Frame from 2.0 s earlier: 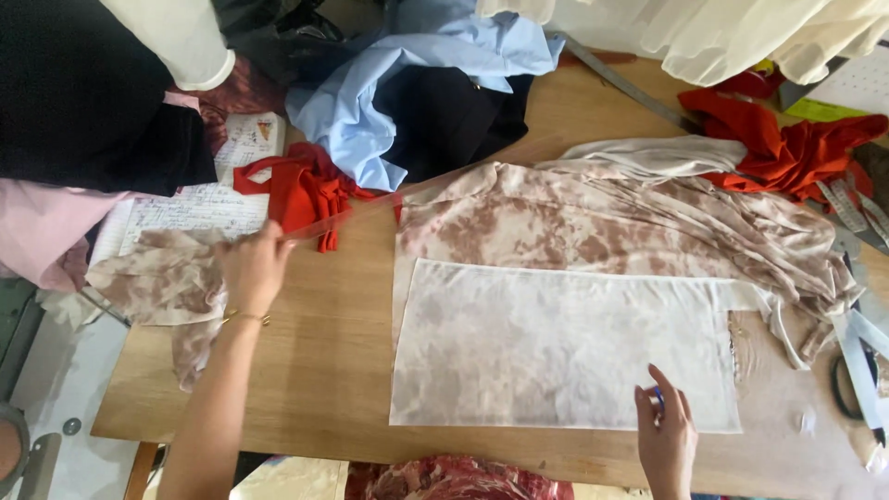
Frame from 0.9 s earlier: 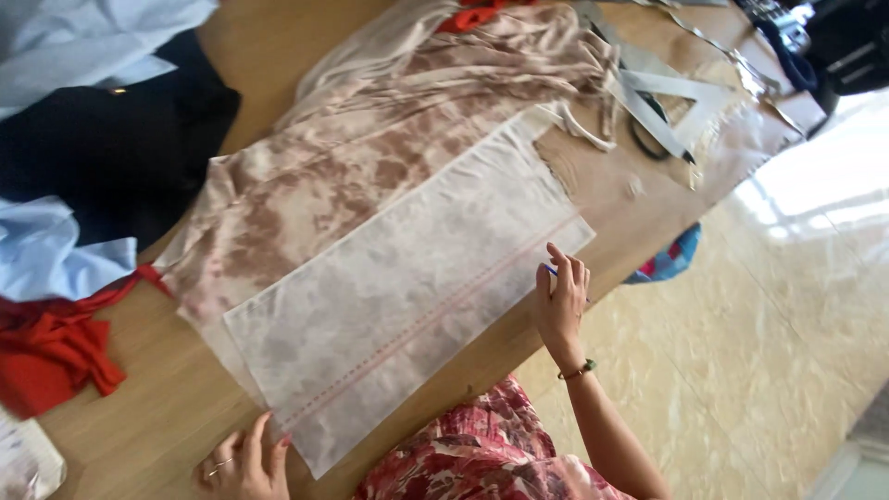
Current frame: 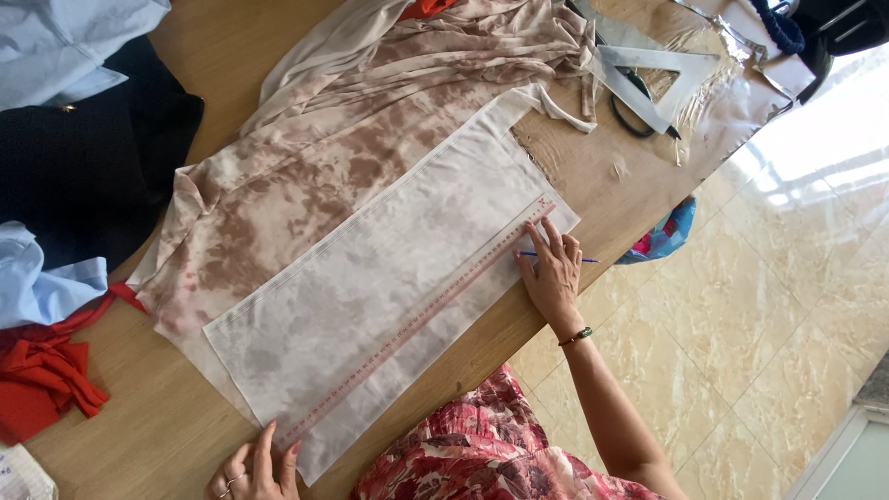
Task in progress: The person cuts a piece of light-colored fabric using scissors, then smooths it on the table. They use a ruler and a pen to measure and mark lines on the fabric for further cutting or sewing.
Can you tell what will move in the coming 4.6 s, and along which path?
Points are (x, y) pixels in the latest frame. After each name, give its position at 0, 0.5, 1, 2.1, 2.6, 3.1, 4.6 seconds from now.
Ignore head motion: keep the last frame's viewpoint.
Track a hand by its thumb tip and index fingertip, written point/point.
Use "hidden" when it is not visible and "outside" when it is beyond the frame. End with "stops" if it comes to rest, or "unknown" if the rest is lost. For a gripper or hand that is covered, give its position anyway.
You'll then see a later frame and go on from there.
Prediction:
long clear ruler with red markings: (396, 337) (392, 341) (381, 337) (391, 316) (389, 315) (391, 330) (399, 339)
thin blue pen: (558, 258) (557, 258) (544, 254) (541, 249) (542, 245) (543, 270) (584, 206)
left hand: (296, 447)/(269, 430) (297, 444)/(267, 429) (270, 439)/(254, 433) (317, 440)/(279, 424) (317, 438)/(279, 422) (343, 421)/(308, 406) (548, 262)/(531, 230)
right hand: (520, 256)/(529, 224) (518, 254)/(525, 225) (509, 247)/(512, 225) (514, 243)/(514, 224) (511, 241)/(513, 223) (543, 253)/(533, 234) (569, 209)/(569, 210)

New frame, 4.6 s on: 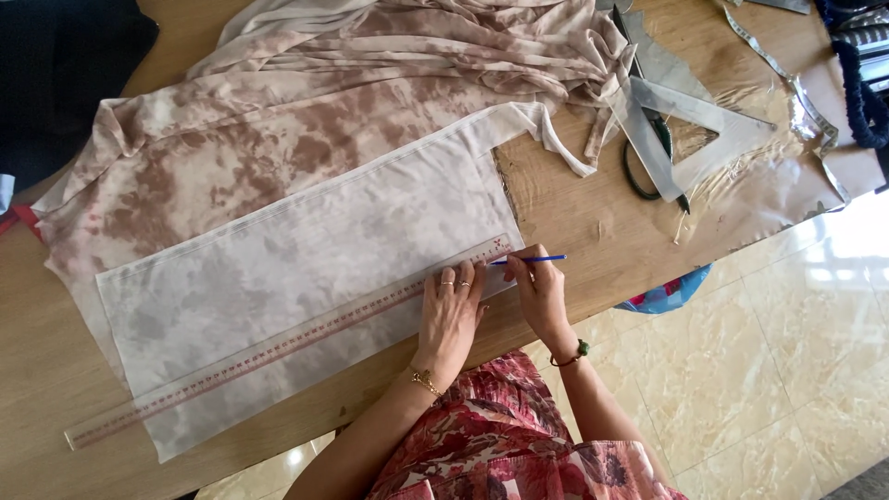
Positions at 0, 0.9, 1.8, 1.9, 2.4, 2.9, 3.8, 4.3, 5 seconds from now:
thin blue pen: (529, 260) (524, 257) (416, 297) (417, 296) (417, 293) (418, 289) (308, 330) stops
left hand: (482, 303)/(474, 264) (485, 303)/(475, 261) (392, 347)/(358, 311) (391, 346)/(362, 310) (390, 341)/(366, 304) (386, 341)/(362, 304) (286, 381)/(251, 354) stops
right hand: (512, 258)/(513, 259) (509, 257)/(511, 257) (395, 300)/(400, 298) (396, 297)/(401, 296) (397, 292)/(405, 292) (397, 290)/(406, 294) (287, 334)/(296, 334) stops

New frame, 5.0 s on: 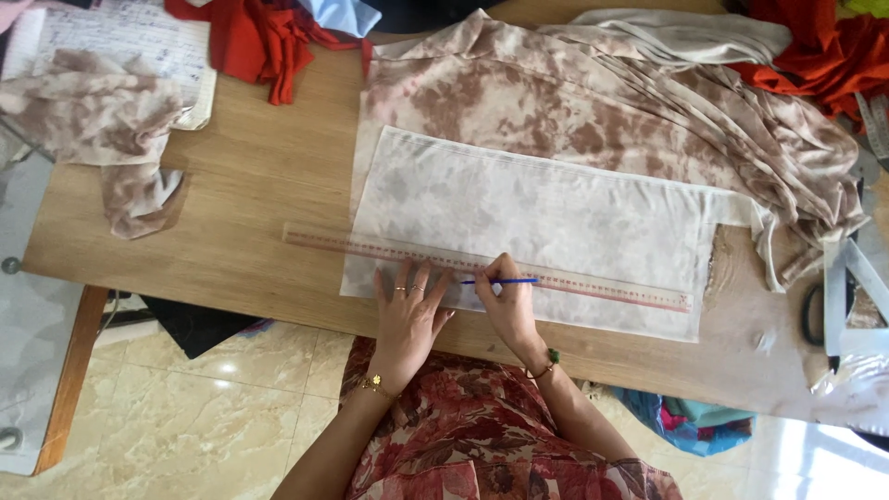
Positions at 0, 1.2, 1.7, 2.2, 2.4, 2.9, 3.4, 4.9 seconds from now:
long clear ruler with red markings: (483, 268) (483, 261) (493, 265) (481, 274) (483, 278) (532, 209) (544, 190) (544, 188)
thin blue pen: (500, 281) (406, 257) (432, 273) (530, 314) (550, 323) (773, 271) (760, 252) (764, 251)
left hand: (449, 311)/(446, 271) (357, 276)/(360, 253) (362, 274)/(365, 253) (459, 282)/(449, 256) (461, 284)/(447, 262) (482, 205)/(468, 196) (500, 182)/(494, 171) (489, 190)/(481, 171)
right hand: (481, 274)/(488, 279) (387, 254)/(398, 256) (414, 271)/(418, 271) (512, 304)/(516, 307) (530, 309)/(537, 314) (782, 256)/(765, 245) (744, 242)/(753, 238) (733, 240)/(756, 237)

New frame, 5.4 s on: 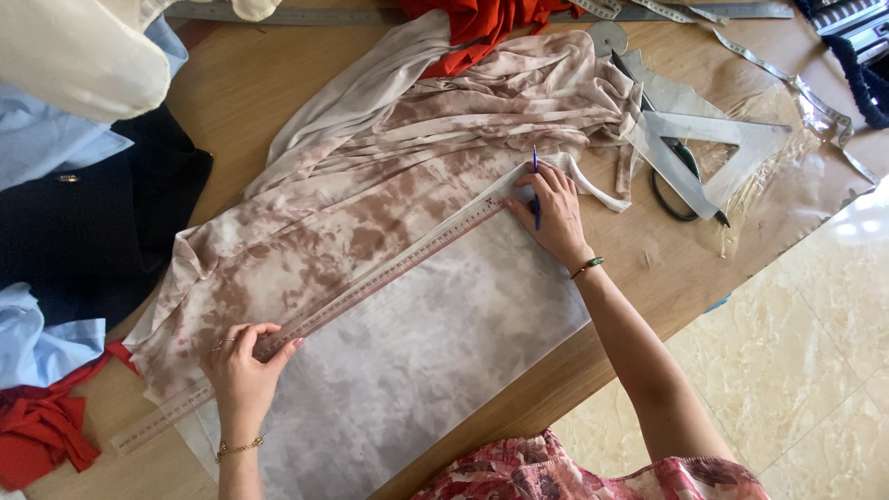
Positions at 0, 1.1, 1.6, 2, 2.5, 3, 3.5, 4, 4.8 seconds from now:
long clear ruler with red markings: (324, 315) (334, 313) (334, 312) (318, 315) (312, 312) (310, 314) (308, 315) (308, 307) (311, 301)
thin blue pen: (536, 187) (521, 202) (519, 202) (503, 215) (419, 255) (417, 254) (416, 254) (402, 286) (323, 295)
left hand: (299, 344)/(275, 336) (482, 267)/(471, 228) (479, 265)/(473, 225) (469, 284)/(453, 250) (396, 315)/(366, 289) (402, 312)/(373, 284) (399, 311)/(369, 283) (356, 330)/(318, 310) (291, 363)/(263, 344)
right hand: (508, 201)/(521, 183) (507, 199)/(502, 207) (506, 196)/(501, 205) (490, 208)/(483, 220) (402, 254)/(404, 260) (403, 251)/(404, 258) (399, 253)/(403, 259) (387, 282)/(388, 295) (307, 293)/(315, 299)

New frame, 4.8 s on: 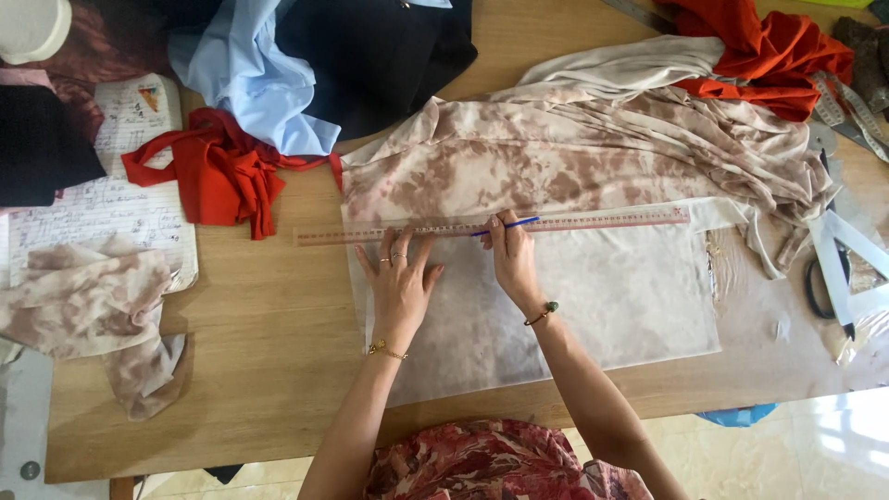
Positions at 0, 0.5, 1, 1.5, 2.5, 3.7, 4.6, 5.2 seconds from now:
long clear ruler with red markings: (492, 226) (488, 225) (491, 226) (477, 228) (488, 228) (670, 248) (693, 357) (695, 337)
thin blue pen: (504, 226) (502, 226) (477, 225) (400, 229) (431, 242) (665, 404) (738, 460) (736, 455)
left hand: (442, 268)/(432, 239) (442, 268)/(432, 238) (380, 241)/(372, 228) (352, 235)/(339, 232) (365, 234)/(346, 231) (540, 370)/(533, 376) (690, 307)/(674, 261) (695, 309)/(681, 261)
right hand: (496, 217)/(491, 227) (491, 217)/(487, 226) (467, 216)/(461, 229) (386, 224)/(389, 233) (416, 239)/(413, 240) (657, 388)/(634, 378) (715, 434)/(733, 462) (712, 435)/(729, 453)

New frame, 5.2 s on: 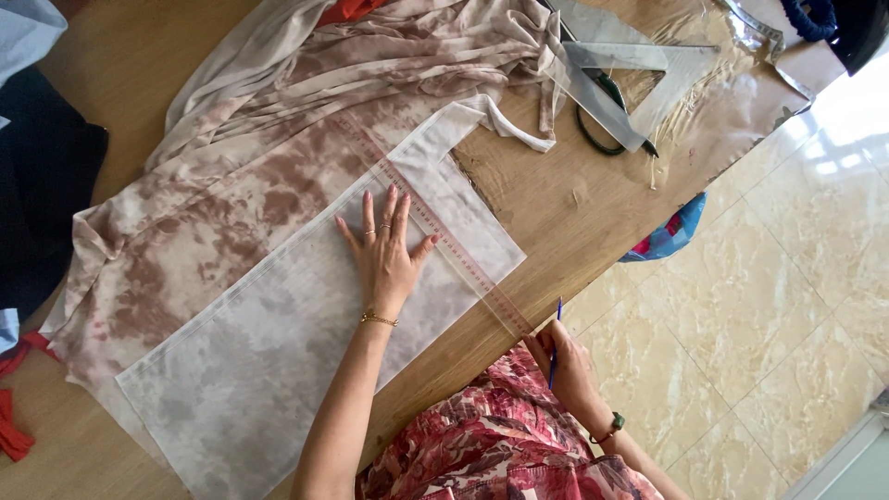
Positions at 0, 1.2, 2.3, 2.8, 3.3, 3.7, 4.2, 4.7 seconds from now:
long clear ruler with red markings: (461, 258) (475, 278) (474, 274) (398, 299) (355, 327) (354, 325) (360, 329) (369, 348)
thin blue pen: (556, 343) (430, 162) (564, 316) (511, 389) (459, 412) (454, 409) (460, 395) (334, 273)
left hand: (438, 237)/(405, 193) (441, 238)/(407, 197) (453, 242)/(404, 186) (378, 286)/(326, 243) (331, 315)/(295, 263) (332, 312)/(300, 260) (338, 311)/(302, 262) (344, 315)/(299, 267)
right hand: (528, 337)/(550, 345) (419, 158)/(408, 158) (559, 318)/(553, 317) (492, 379)/(494, 375) (443, 404)/(446, 401) (441, 402)/(447, 397) (444, 399)/(449, 391) (332, 276)/(329, 267)

